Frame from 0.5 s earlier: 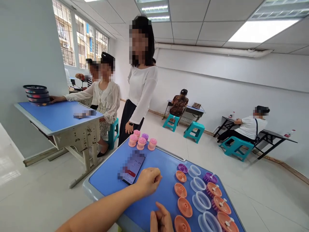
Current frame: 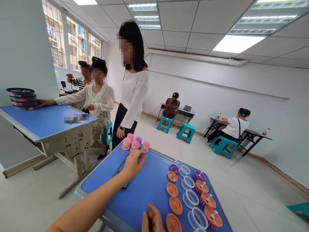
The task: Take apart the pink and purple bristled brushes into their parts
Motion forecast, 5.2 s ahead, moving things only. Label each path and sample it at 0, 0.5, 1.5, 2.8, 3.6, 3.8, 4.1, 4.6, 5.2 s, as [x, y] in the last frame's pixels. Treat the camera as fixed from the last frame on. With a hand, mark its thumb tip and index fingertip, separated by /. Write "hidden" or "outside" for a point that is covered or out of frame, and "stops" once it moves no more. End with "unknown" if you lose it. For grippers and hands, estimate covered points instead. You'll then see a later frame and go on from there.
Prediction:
pink bristled brush head: [135, 144] [136, 144] [156, 173] [160, 187] [157, 192] [156, 190] [155, 188] [156, 188] [160, 183]
clear plastic cylinder: hidden hidden hidden [153, 183] [152, 187] [152, 186] [150, 186] [150, 186] [152, 176]
left hand: [144, 158]/[144, 156] [138, 147]/[135, 140] [152, 178]/[159, 163] [151, 188]/[155, 179] [153, 183]/[150, 181] [153, 182]/[149, 180] [153, 175]/[148, 182] [152, 186]/[147, 187] [151, 169]/[150, 180]

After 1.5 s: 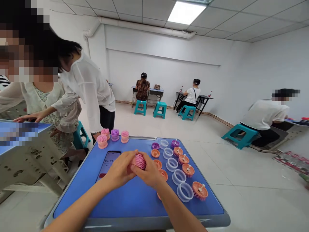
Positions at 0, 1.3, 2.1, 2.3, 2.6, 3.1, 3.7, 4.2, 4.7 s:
pink bristled brush head: [139, 161] [145, 170] [142, 176] [141, 175] [140, 174] [140, 174] [143, 168] [147, 162] [146, 161]
clear plastic cylinder: hidden [137, 172] [138, 176] [137, 175] [135, 176] [136, 176] [135, 167] [133, 163] [135, 169]
left hand: [136, 168]/[138, 152] [137, 178]/[138, 168] [137, 172]/[134, 171] [137, 171]/[133, 171] [136, 165]/[132, 173] [137, 175]/[133, 179] [132, 160]/[134, 171] [136, 169]/[137, 164] [135, 176]/[138, 167]
right hand: [133, 167]/[134, 155] [143, 173]/[139, 164] [138, 185]/[136, 166] [139, 183]/[136, 167] [142, 178]/[134, 165] [144, 177]/[133, 166] [143, 172]/[141, 162] [146, 165]/[146, 160] [147, 164]/[146, 162]

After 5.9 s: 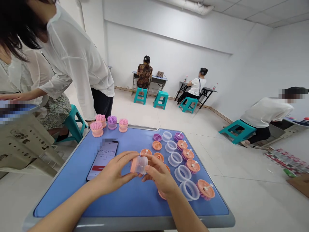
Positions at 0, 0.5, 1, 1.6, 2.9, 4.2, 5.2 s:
clear plastic cylinder: [141, 165] [140, 166] [141, 164] [142, 163] [137, 159] [135, 152] [135, 152]
peach brush cap: [134, 165] [132, 165] [129, 164] [128, 163] [117, 150] [121, 152] [124, 154]
left hand: [136, 172]/[141, 155] [136, 173]/[139, 157] [132, 157]/[134, 166] [130, 153]/[135, 159] [124, 151]/[122, 142] [126, 154]/[124, 144] [125, 159]/[125, 151]
right hand: [144, 166]/[140, 157] [140, 174]/[140, 157] [143, 172]/[141, 157] [139, 172]/[142, 152] [140, 164]/[139, 148] [145, 156]/[141, 152] [150, 155]/[145, 152]

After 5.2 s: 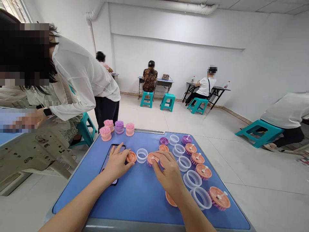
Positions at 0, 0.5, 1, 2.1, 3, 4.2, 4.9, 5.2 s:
pink bristled brush head: [105, 131] [105, 131] hidden [124, 143] [149, 166] [150, 170] [156, 166] [160, 167]
clear plastic cylinder: hidden hidden hidden hidden [140, 168] [141, 169] [138, 160] [139, 162]
peach brush cap: hidden hidden hidden hidden [135, 170] [134, 169] [131, 161] [132, 167]
left hand: [132, 162]/[132, 154] [123, 148]/[120, 148] unknown
right hand: [155, 159]/[151, 156] [160, 156]/[155, 152] [161, 156]/[155, 153] [154, 160]/[151, 154] [150, 163]/[144, 157] [144, 182]/[142, 160] [153, 172]/[152, 158] [160, 171]/[161, 159]

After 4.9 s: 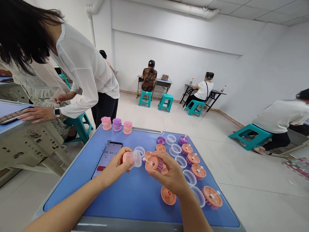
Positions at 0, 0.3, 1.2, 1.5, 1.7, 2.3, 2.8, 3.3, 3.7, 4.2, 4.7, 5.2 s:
pink bristled brush head: [153, 164] [157, 165] [149, 172] [150, 173] [150, 173] hidden hidden [150, 173] stops
clear plastic cylinder: [136, 159] [137, 160] [127, 153] [130, 155] [132, 158] [141, 172] [147, 180] [146, 186] [144, 179] [139, 176] [140, 179] [161, 167]
peach brush cap: [128, 159] [129, 165] [125, 160] [126, 161] [128, 165] [131, 174] [136, 181] [132, 188] [130, 178] [130, 177] [128, 178] [125, 162]
left hand: [135, 158]/[133, 156] [138, 169]/[137, 157] [134, 158]/[133, 149] [134, 162]/[135, 152] [135, 167]/[135, 153] [139, 178]/[142, 163] [142, 195]/[142, 171] [138, 207]/[137, 181] [137, 189]/[133, 177] [136, 161]/[132, 184] [136, 160]/[129, 188] [128, 151]/[133, 163]
right hand: [150, 170]/[149, 157] [157, 170]/[158, 158] [147, 179]/[146, 171] [148, 180]/[150, 177] [148, 180]/[153, 175] [137, 177]/[134, 162] [144, 175]/[139, 174] [141, 187]/[135, 182] [137, 190]/[137, 170] [146, 176]/[133, 181] [143, 183]/[131, 188] [156, 170]/[159, 159]

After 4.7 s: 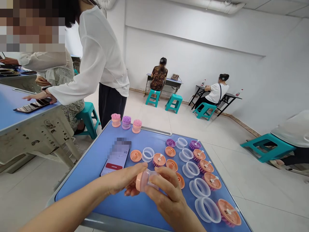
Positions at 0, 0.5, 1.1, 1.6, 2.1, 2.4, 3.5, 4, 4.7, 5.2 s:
clear plastic cylinder: [150, 181] [174, 172] [152, 171] [145, 171] [145, 171] [145, 171] [145, 171] [145, 171] [145, 171] hidden
peach brush cap: [140, 180] [137, 162] [135, 165] [137, 169] [136, 164] [135, 162] [127, 171] [132, 170] [132, 170] hidden
pink bristled brush: [137, 126] [137, 126] [137, 126] [137, 126] [137, 126] [137, 126] [137, 126] [137, 124] [147, 140] [153, 168]
left hand: [148, 162]/[139, 191] [140, 152]/[144, 164] [149, 185]/[148, 160] [144, 177]/[149, 160] [147, 169]/[147, 157] [139, 149]/[145, 157] [98, 162]/[98, 154] [138, 127]/[141, 116] [144, 143]/[153, 132] [149, 176]/[153, 155]
right hand: [154, 187]/[143, 191] [170, 176]/[177, 165] [149, 178]/[156, 164] [160, 174]/[169, 150] [167, 169]/[165, 157] [146, 174]/[139, 170] [130, 180]/[122, 178] [172, 169]/[164, 165] [170, 173]/[168, 165] [148, 183]/[155, 154]

